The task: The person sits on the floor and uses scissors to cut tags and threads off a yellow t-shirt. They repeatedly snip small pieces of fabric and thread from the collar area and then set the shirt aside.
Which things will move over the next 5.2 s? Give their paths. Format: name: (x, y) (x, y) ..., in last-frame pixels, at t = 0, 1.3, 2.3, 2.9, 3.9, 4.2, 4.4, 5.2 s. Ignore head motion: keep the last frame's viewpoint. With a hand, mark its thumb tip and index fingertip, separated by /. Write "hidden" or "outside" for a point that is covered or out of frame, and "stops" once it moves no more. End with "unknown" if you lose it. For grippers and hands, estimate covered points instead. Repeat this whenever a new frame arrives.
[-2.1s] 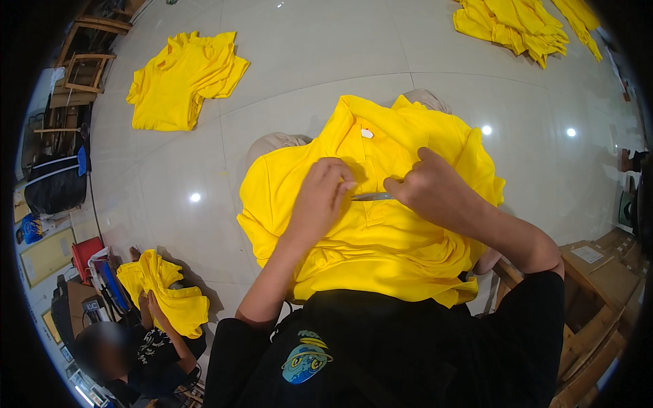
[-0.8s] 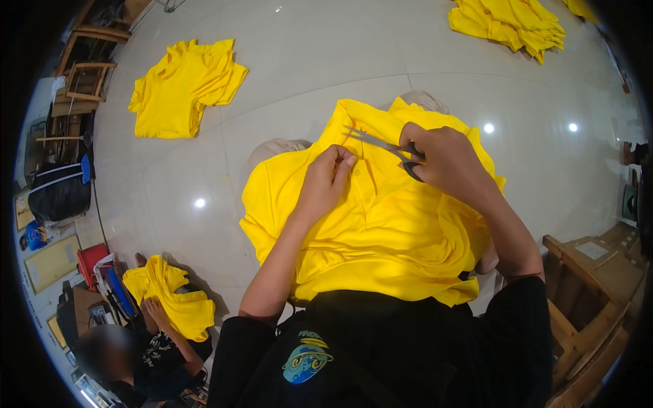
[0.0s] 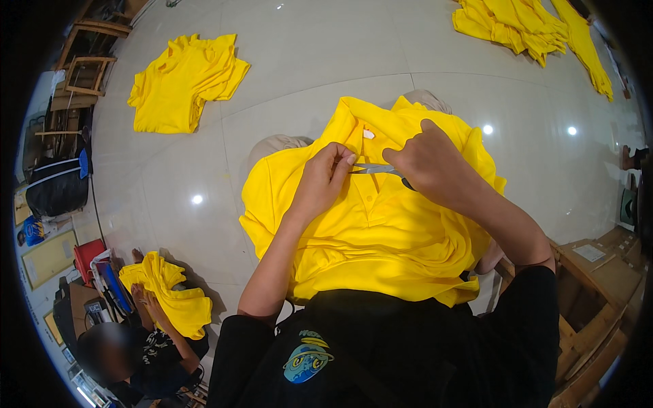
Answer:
black-handled scissors: (387, 169) (378, 170) (392, 184) (398, 161) (378, 159) (396, 166) (416, 146) (438, 119)
left hand: (352, 157)/(347, 161) (353, 155)/(347, 161) (363, 144)/(360, 141) (352, 137)/(348, 139) (352, 137)/(350, 137) (276, 118)/(278, 118) (202, 144)/(198, 140) (345, 165)/(338, 152)
right hand: (401, 164)/(402, 166) (394, 168)/(395, 168) (414, 179)/(413, 178) (417, 161)/(420, 160) (393, 157)/(392, 155) (416, 169)/(415, 162) (422, 164)/(427, 141) (425, 138)/(434, 124)

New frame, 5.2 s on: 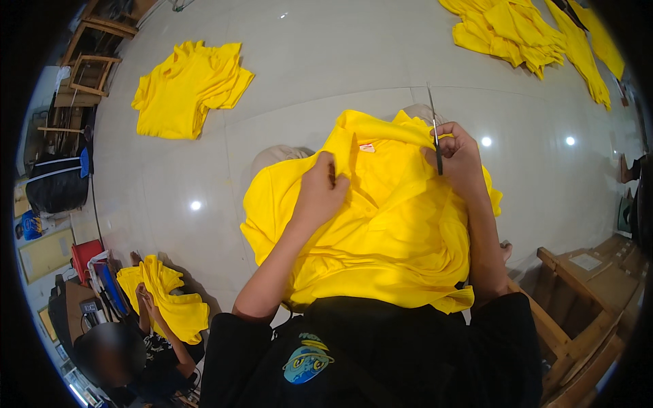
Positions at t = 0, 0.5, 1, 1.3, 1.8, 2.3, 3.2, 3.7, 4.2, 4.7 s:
black-handled scissors: (436, 133) (452, 154) (434, 166) (353, 206) (399, 267) (408, 280) (393, 255) (398, 239) (395, 236) (395, 229)
yellow polo shirt: (371, 219) (372, 224) (367, 229) (367, 232) (377, 234) (382, 238) (375, 237) (373, 239) stops
left hand: (345, 177)/(338, 164) (306, 212)/(299, 197) (304, 218)/(299, 198) (307, 228)/(293, 205) (356, 240)/(362, 219) (375, 280)/(374, 255) (377, 277)/(368, 255) (371, 251)/(367, 245) (367, 241)/(369, 230) (355, 231)/(356, 225)
right hand: (423, 151)/(432, 138) (434, 172)/(447, 157) (440, 189)/(447, 165) (376, 216)/(369, 195) (407, 271)/(401, 250) (412, 285)/(408, 267) (390, 266)/(393, 245) (389, 256)/(398, 236) (387, 251)/(395, 232) (386, 248)/(395, 229)

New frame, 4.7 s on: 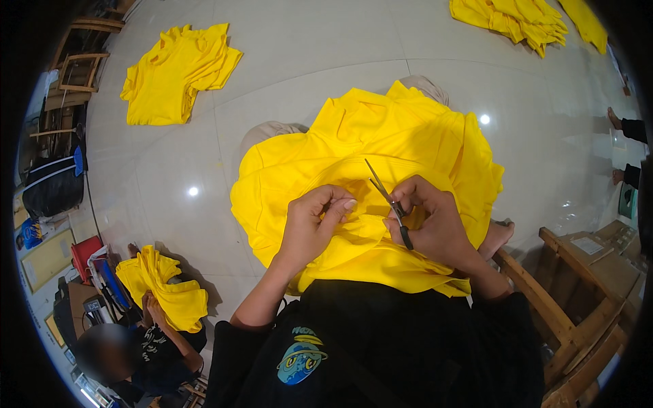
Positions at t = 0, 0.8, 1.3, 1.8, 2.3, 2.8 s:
black-handled scissors: (394, 206) (396, 192) (429, 214) (417, 212) (406, 213) (398, 216)
left hand: (351, 208)/(352, 203) (370, 219)/(368, 215) (368, 205)/(368, 206) stops
right hand: (385, 227)/(394, 205) (386, 218)/(395, 195) (458, 226)/(449, 211) (442, 204)/(434, 200) (436, 206)/(428, 204) (425, 210)/(421, 207)

